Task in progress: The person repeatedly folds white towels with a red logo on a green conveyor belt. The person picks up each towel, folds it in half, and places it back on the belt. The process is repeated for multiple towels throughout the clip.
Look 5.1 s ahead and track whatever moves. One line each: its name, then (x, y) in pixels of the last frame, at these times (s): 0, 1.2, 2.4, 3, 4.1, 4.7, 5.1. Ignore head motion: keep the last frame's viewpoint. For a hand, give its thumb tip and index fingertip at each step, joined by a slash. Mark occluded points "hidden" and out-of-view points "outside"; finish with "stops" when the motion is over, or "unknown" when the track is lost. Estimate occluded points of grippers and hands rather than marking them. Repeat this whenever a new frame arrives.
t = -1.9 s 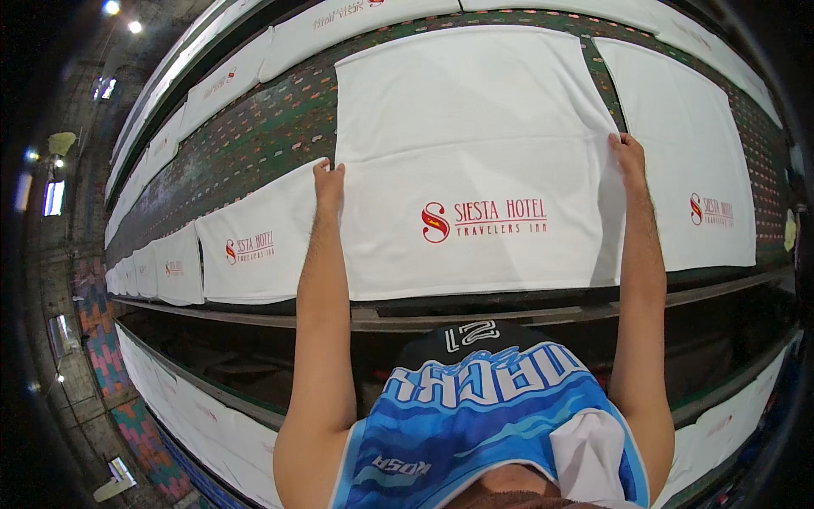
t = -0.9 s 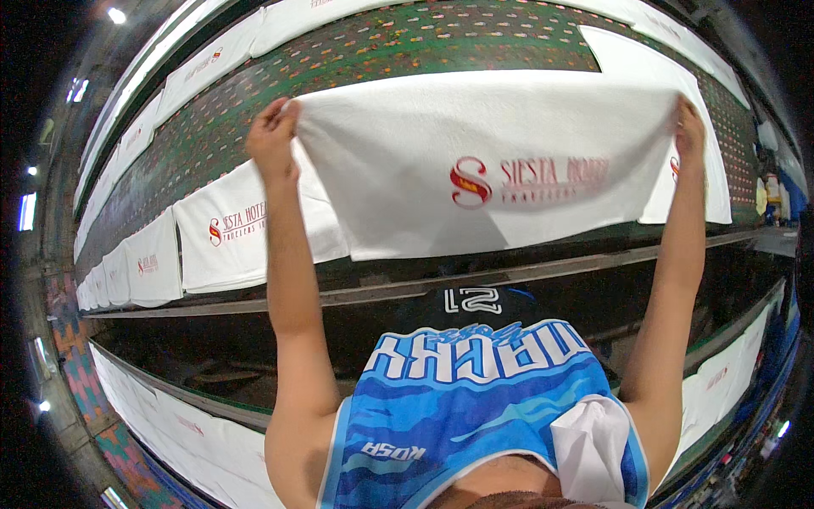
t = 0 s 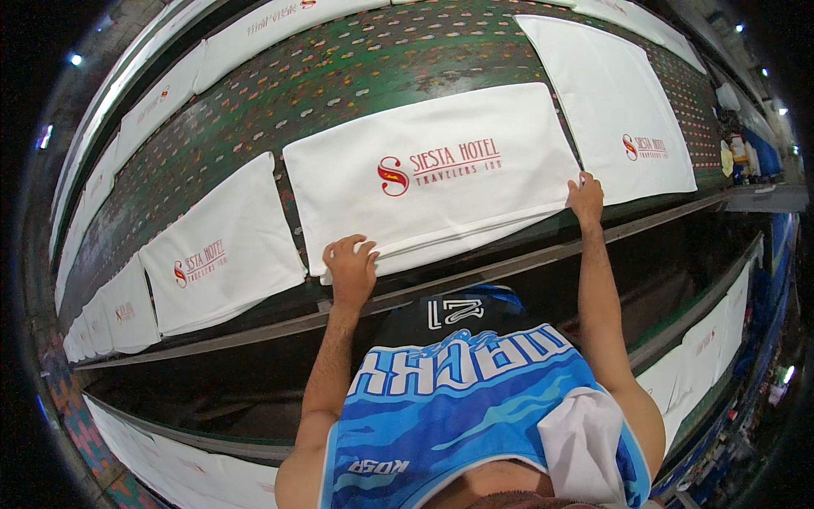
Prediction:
white towel with red logo: (432, 176) (435, 171) (287, 169) stops
left hand: (374, 255)/(372, 244) (446, 246)/(444, 236) (396, 195)/(386, 184) (584, 178)/(581, 153) (598, 158)/(576, 124) (618, 144)/(622, 132) (580, 138)/(592, 121)
right hand: (571, 181)/(582, 175) (575, 200)/(580, 205) (594, 195)/(593, 191) (604, 205)/(605, 192) (612, 202)/(610, 190) (626, 180)/(625, 176) (612, 163)/(611, 158)

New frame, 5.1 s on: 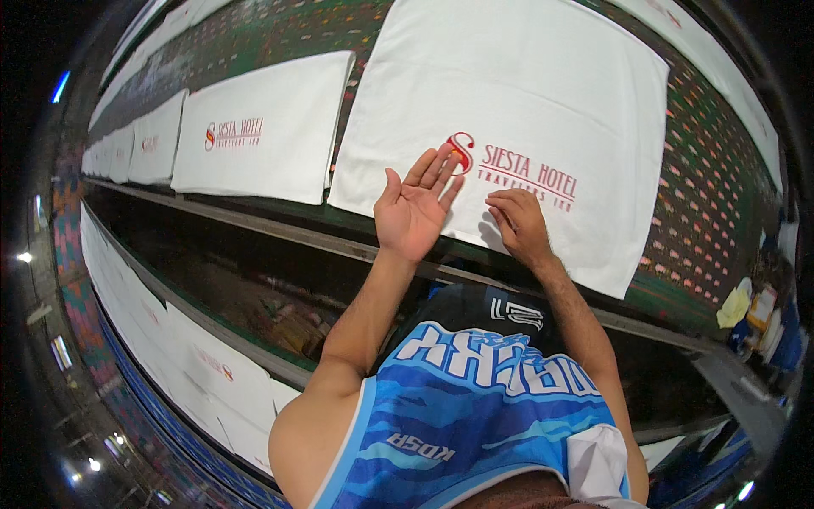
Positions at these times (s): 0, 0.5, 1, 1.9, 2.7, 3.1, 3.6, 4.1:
right hand: (494, 212)/(492, 204) (447, 197)/(439, 182) (442, 179)/(449, 138) (449, 169)/(463, 109) (593, 155)/(474, 106) (581, 137)/(476, 103) (444, 160)/(375, 175) (357, 141)/(297, 168)

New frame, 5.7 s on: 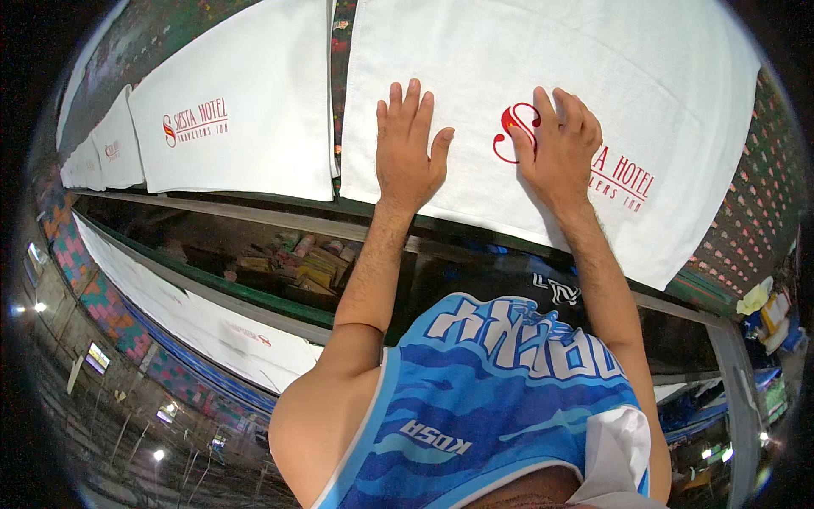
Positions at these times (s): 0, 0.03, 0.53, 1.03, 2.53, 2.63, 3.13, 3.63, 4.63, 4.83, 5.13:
white towel with red logo: (547, 108) (547, 108) (547, 108) (547, 108) (578, 75) (566, 73) (613, 192) (619, 288) (595, 157) (605, 171) (618, 186)
left hand: (451, 129)/(430, 93) (451, 129)/(431, 93) (451, 120)/(432, 87) (445, 114)/(427, 83) outside outside (215, 61)/(218, 44) (131, 107)/(126, 91) (381, 147)/(362, 139) (371, 147)/(351, 138) (375, 145)/(335, 122)
right hand: (517, 132)/(541, 94) (517, 131)/(540, 93) (518, 136)/(552, 95) (670, 291)/(600, 205) (722, 142)/(717, 148) (719, 136)/(714, 143) (773, 259)/(774, 246) unknown

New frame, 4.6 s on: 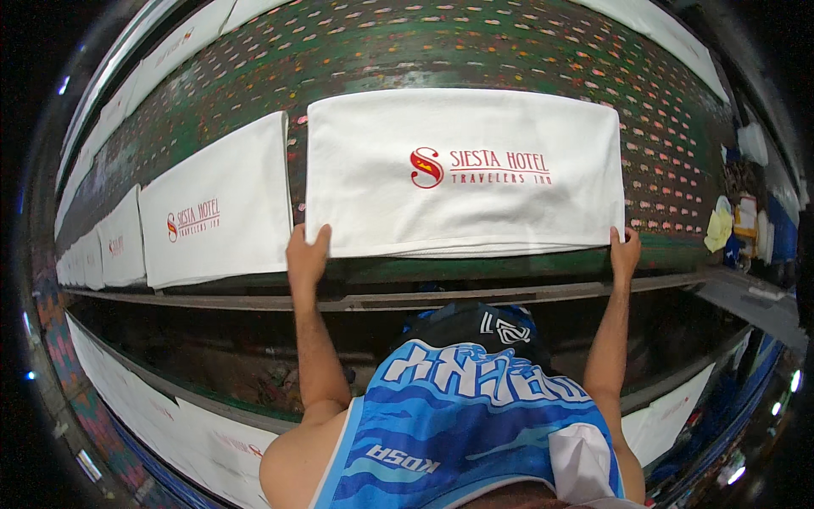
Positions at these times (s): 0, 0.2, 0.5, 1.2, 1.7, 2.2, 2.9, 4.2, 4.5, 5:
white towel with red logo: (464, 172) (473, 175) (492, 183) (667, 292) (667, 292) hidden hidden hidden hidden hidden
left hand: (325, 227)/(312, 228) (319, 230)/(305, 229) (323, 234)/(292, 218) (641, 357)/(649, 342) (666, 371)/(666, 364) (703, 353)/(703, 352) (732, 399)/(730, 398) (707, 425)/(709, 423) (710, 422)/(710, 423) (717, 425)/(718, 426)
right hand: (613, 226)/(625, 228) (611, 224)/(623, 227) (609, 222)/(613, 226) (639, 383)/(647, 379) (657, 411)/(656, 409) (687, 414)/(688, 412) (683, 446)/(682, 446) (622, 485)/(612, 488) (626, 483)/(611, 490) (625, 492)/(619, 494)

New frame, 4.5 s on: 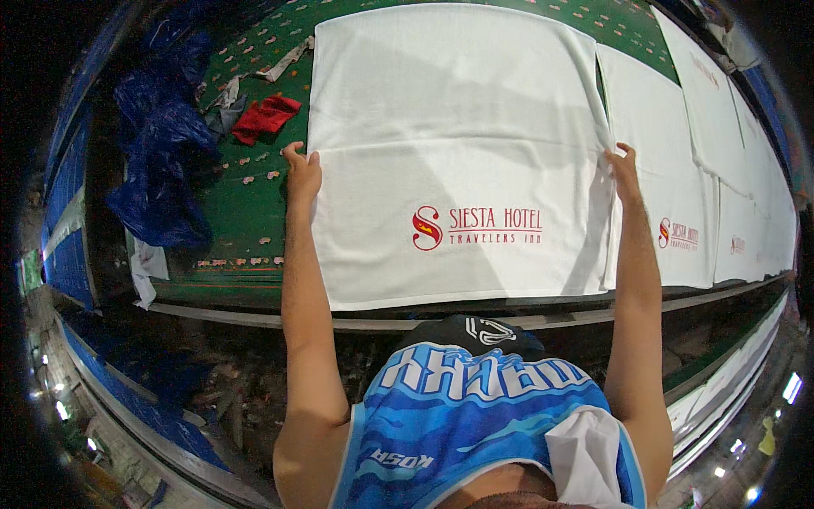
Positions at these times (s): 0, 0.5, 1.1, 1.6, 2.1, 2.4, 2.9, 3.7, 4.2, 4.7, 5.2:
white towel with red logo: (458, 157) (464, 153) (486, 262) (459, 158) (456, 173) (463, 167) (472, 163) (543, 154) stops
left hand: (311, 151)/(303, 146) (292, 150)/(287, 145) (146, 281)/(135, 276) (301, 122)/(293, 120) (331, 234)/(313, 231) (325, 230)/(306, 226) (314, 232)/(294, 221) (620, 296)/(615, 294) (617, 283)/(617, 278) (620, 283)/(616, 278) (610, 279)/(600, 272)
right hand: (605, 148)/(619, 145) (625, 150)/(626, 146) (732, 238)/(734, 225) (605, 123)/(610, 116) (584, 222)/(593, 212) (596, 212)/(607, 201) (595, 212)/(606, 200) (635, 279)/(641, 267) (644, 281)/(648, 271) (651, 284)/(656, 273) (704, 269)/(708, 261)

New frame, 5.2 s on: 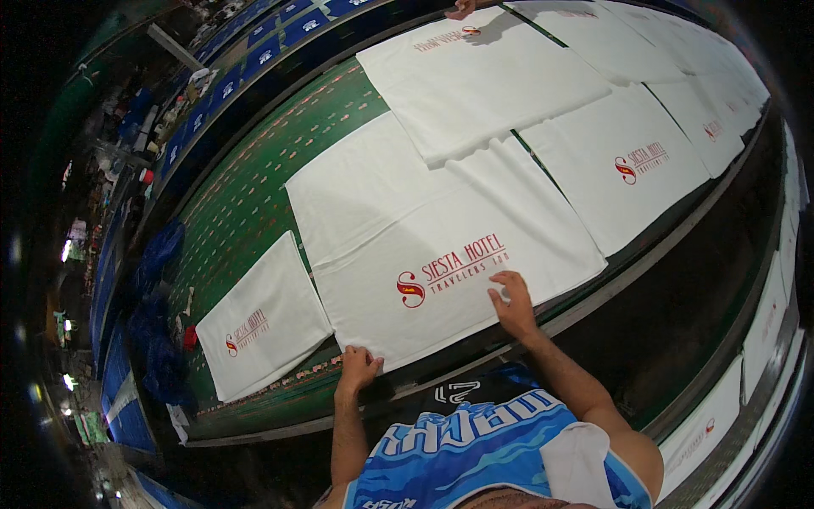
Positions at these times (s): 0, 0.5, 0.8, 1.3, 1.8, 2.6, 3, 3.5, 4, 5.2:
white towel with red logo: (432, 244) (432, 244) (432, 244) (432, 244) (427, 238) (421, 232) (433, 289) (427, 288) (431, 263) (520, 244)
left hand: (380, 363)/(369, 361) (379, 363)/(366, 363) (379, 364)/(367, 364) (380, 363)/(370, 364) (326, 272)/(315, 274) (299, 261)/(297, 261) (259, 350)/(254, 344) (242, 291)/(239, 290) (391, 313)/(376, 302) (607, 260)/(605, 253)
right hand: (490, 292)/(493, 279) (527, 220)/(528, 208) (513, 196)/(513, 179) (514, 178)/(521, 157) (526, 157)/(539, 157) (534, 129)/(533, 125) (621, 156)/(618, 146) (577, 97)/(583, 92) (541, 246)/(543, 229) (643, 287)/(642, 281)

